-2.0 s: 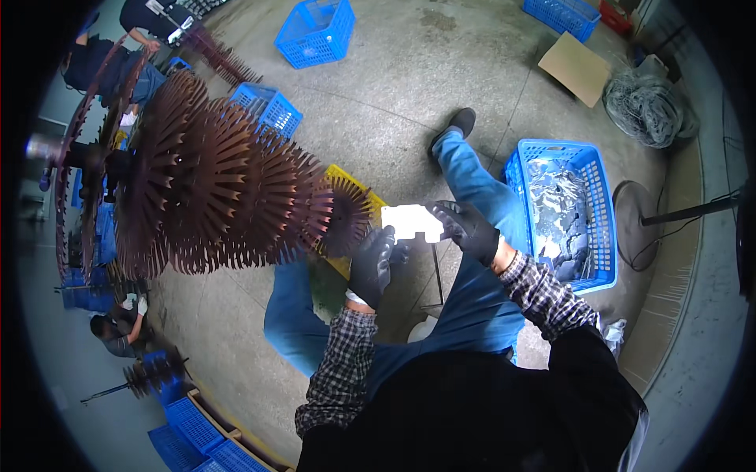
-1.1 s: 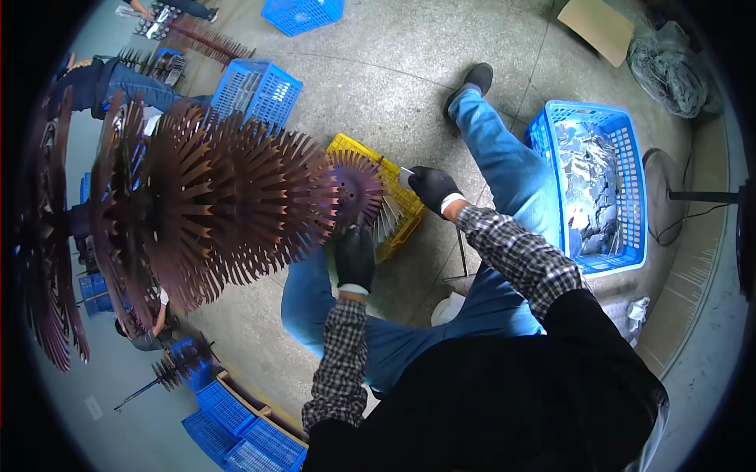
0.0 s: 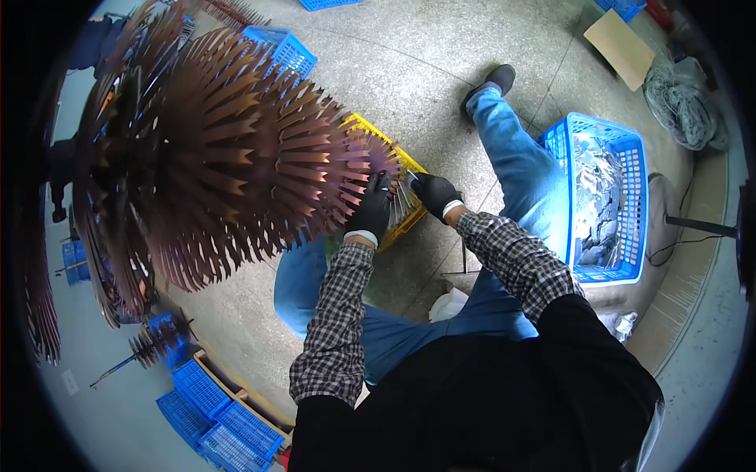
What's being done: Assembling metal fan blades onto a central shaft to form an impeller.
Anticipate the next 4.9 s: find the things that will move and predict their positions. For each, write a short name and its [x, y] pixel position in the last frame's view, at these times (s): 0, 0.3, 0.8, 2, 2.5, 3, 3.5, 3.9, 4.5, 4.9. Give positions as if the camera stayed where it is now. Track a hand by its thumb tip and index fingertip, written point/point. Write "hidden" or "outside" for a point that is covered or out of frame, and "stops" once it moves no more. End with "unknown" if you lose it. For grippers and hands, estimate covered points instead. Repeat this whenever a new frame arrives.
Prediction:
copper-colored shaft with pronged discs: [213, 159] [214, 147] [217, 146] [208, 146] [226, 160] [224, 166] [222, 151] [222, 151] [226, 164] [218, 186]
notched silver metal plate: [412, 178] [412, 178] [411, 178] [397, 184] hidden hidden hidden hidden hidden hidden
notched silver metal plate: hidden hidden hidden hidden hidden hidden [588, 200] [461, 238] [423, 166] [413, 170]
left hand: [386, 195]/[391, 173] [385, 194]/[392, 174] [386, 193]/[397, 172] [376, 188]/[379, 169] [376, 192]/[377, 172] [371, 192]/[369, 177] [426, 231]/[433, 221] [434, 244]/[445, 240] [384, 194]/[381, 185] [383, 193]/[383, 174]
right hand: [417, 185]/[418, 183] [417, 188]/[419, 185] [417, 187]/[418, 183] [405, 191]/[402, 176] [620, 201]/[621, 190] [576, 242]/[582, 234] [617, 209]/[605, 204] [486, 234]/[474, 207] [429, 176]/[433, 178] [420, 177]/[423, 179]

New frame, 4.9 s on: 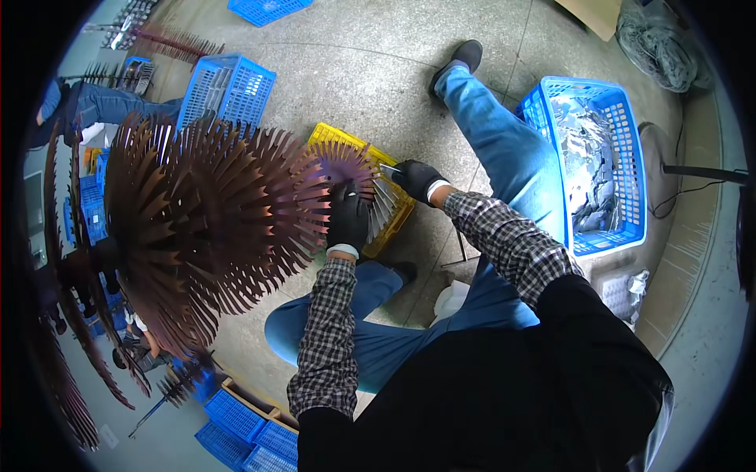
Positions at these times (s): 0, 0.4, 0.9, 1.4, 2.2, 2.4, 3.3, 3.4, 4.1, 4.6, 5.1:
copper-colored shaft with pronged discs: [201, 230] [202, 228] [196, 216] [194, 215] [188, 216] [184, 223] [212, 209] [201, 228] [203, 214] [192, 222] [192, 222]
notched silver metal plate: hidden hidden hidden hidden hidden hidden hidden hidden [604, 168] [446, 190] [425, 202]
left hand: [362, 201]/[358, 183] [363, 200]/[359, 179] [367, 200]/[367, 178] [367, 198]/[370, 178] [365, 196]/[357, 176] [360, 197]/[354, 176] [350, 200]/[344, 183] [336, 210]/[330, 196] [347, 213]/[343, 198] [402, 209]/[419, 201] [427, 208]/[426, 206]
right hand: [398, 176]/[402, 176] [395, 177]/[399, 176] [395, 180]/[394, 177] [394, 184]/[393, 179] [394, 190]/[385, 177] [394, 189]/[382, 173] [592, 209]/[593, 201] [582, 198]/[585, 200] [619, 180]/[612, 179] [485, 193]/[473, 194] [434, 215]/[437, 195]

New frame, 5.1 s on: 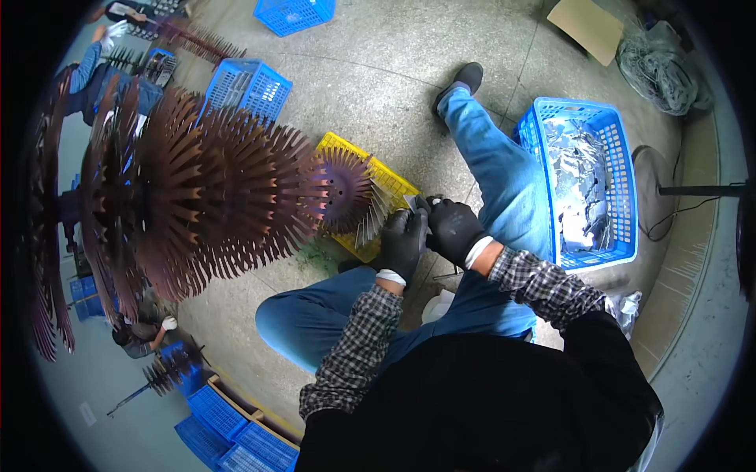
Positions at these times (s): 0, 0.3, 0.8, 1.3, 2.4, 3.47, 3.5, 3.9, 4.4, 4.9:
copper-colored shaft with pronged discs: [201, 195] [201, 195] [215, 211] [217, 213] [201, 199] [199, 202] [205, 208] [205, 212] [203, 208] [204, 203]
notched silver metal plate: [418, 206] [408, 178] [385, 173] [387, 175] [383, 180] [381, 181] [380, 181] [370, 176] [366, 171] [373, 165]
left hand: [419, 212]/[419, 211] [390, 209]/[394, 201] [362, 206]/[357, 189] [363, 205]/[358, 186] [365, 200]/[368, 182] [360, 194]/[357, 178] [358, 193]/[356, 177] [360, 193]/[358, 180] [360, 193]/[358, 180] [361, 192]/[358, 174]
right hand: [425, 219]/[430, 201] [418, 190]/[424, 189] [392, 180]/[394, 178] [393, 183]/[393, 180] [394, 186]/[385, 177] [394, 186]/[382, 175] [394, 183]/[381, 173] [378, 177]/[370, 175] [377, 175]/[367, 172] [383, 171]/[372, 168]

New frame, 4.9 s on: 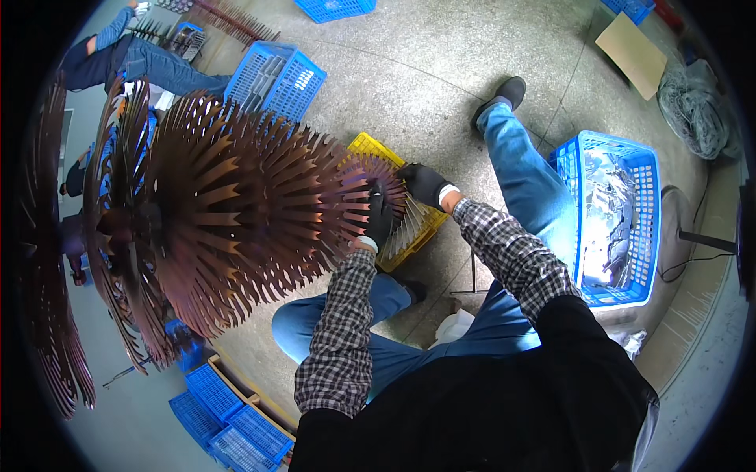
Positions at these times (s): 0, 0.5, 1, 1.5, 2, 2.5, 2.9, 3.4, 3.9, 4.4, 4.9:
copper-colored shaft with pronged discs: [222, 210] [223, 215] [203, 213] [254, 190] [202, 210] [212, 205] [212, 205] [224, 222] [229, 228] stops
notched silver metal plate: hidden hidden hidden hidden hidden [574, 193] [465, 227] [416, 167] [409, 179] stops
left hand: [386, 204]/[384, 185] [388, 200]/[384, 180] [398, 203]/[395, 186] [378, 205]/[375, 185] [380, 228]/[377, 208] [445, 233]/[453, 220] [444, 240]/[449, 235] [383, 213]/[376, 197] [382, 219]/[377, 204] [386, 217]/[380, 200] [388, 216]/[383, 196]
right hand: [410, 183]/[399, 179] [407, 174]/[402, 168] [416, 178]/[408, 168] [644, 239]/[645, 234] [590, 237]/[598, 231] [576, 226]/[571, 193] [481, 248]/[467, 231] [421, 177]/[425, 177] [413, 188]/[417, 189] stops

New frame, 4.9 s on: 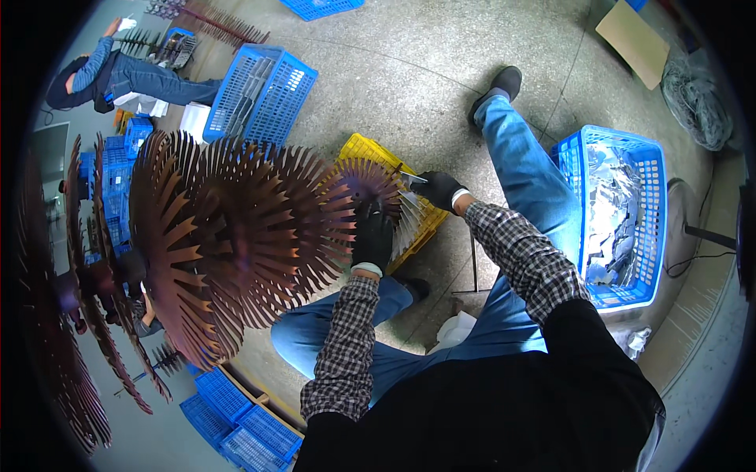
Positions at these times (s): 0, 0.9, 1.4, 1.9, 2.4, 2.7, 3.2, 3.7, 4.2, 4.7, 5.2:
copper-colored shaft with pronged discs: [224, 242] [216, 238] [223, 238] [220, 238] [213, 232] [211, 230] [203, 227] [205, 219] [200, 194] [219, 208] [212, 230]
left hand: [388, 218]/[383, 197] [392, 219]/[386, 198] [389, 220]/[383, 199] [391, 212]/[392, 188] [395, 200]/[388, 193] [391, 206]/[393, 185] [395, 203]/[396, 182] [390, 208]/[386, 191] [335, 232]/[318, 225] [281, 223]/[270, 218] [307, 228]/[305, 220]
right hand: [418, 188]/[420, 187] [419, 189]/[422, 189] [420, 190]/[421, 188] [418, 191]/[414, 183] [417, 192]/[409, 182] [417, 192]/[408, 181] [419, 192]/[409, 180] [423, 195]/[409, 176] [395, 181]/[383, 158] [411, 176]/[398, 159] [418, 150]/[406, 138]

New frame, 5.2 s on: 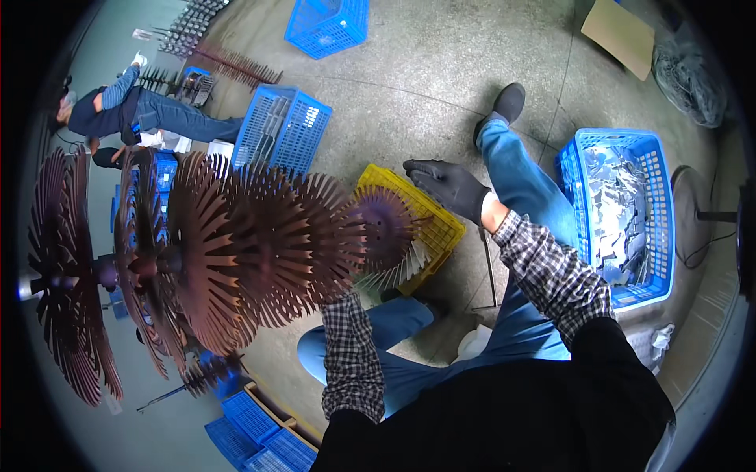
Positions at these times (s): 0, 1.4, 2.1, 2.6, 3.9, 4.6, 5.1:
copper-colored shaft with pronged discs: [242, 250] [254, 232] [254, 232] [254, 232] [256, 217] [257, 200] [250, 209]
notched silver metal plate: hidden hidden [528, 209] [450, 255] [436, 223] [432, 228] [426, 233]
left hand: [330, 249]/[328, 241] [344, 257]/[335, 240] [477, 248]/[485, 231] [437, 269]/[434, 257] [411, 226]/[390, 205] [422, 221]/[397, 202] [417, 222]/[390, 201]
right hand: [420, 170]/[410, 161] [646, 263]/[647, 268] [563, 230]/[549, 225] [457, 257]/[460, 254] [438, 231]/[438, 224] [436, 237]/[436, 226] [432, 243]/[430, 224]

